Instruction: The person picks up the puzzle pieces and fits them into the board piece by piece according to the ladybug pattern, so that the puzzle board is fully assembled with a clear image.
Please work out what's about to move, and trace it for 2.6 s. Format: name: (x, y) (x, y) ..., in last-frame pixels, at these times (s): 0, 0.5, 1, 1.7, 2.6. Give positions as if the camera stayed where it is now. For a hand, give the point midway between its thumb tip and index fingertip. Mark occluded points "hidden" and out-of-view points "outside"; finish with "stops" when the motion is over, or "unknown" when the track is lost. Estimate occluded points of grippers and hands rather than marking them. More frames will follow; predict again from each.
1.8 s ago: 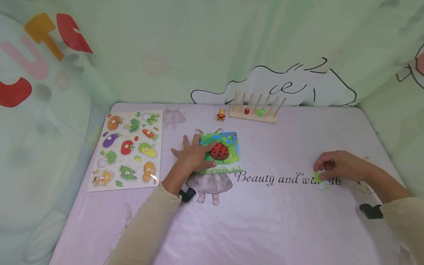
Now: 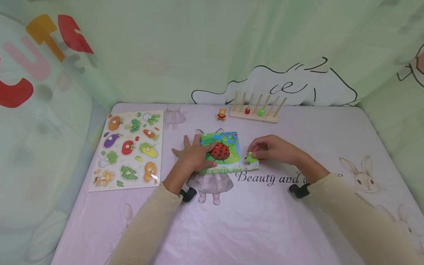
green jigsaw puzzle piece: (251, 160) (237, 157) stops
right hand: (260, 155) (245, 154) stops

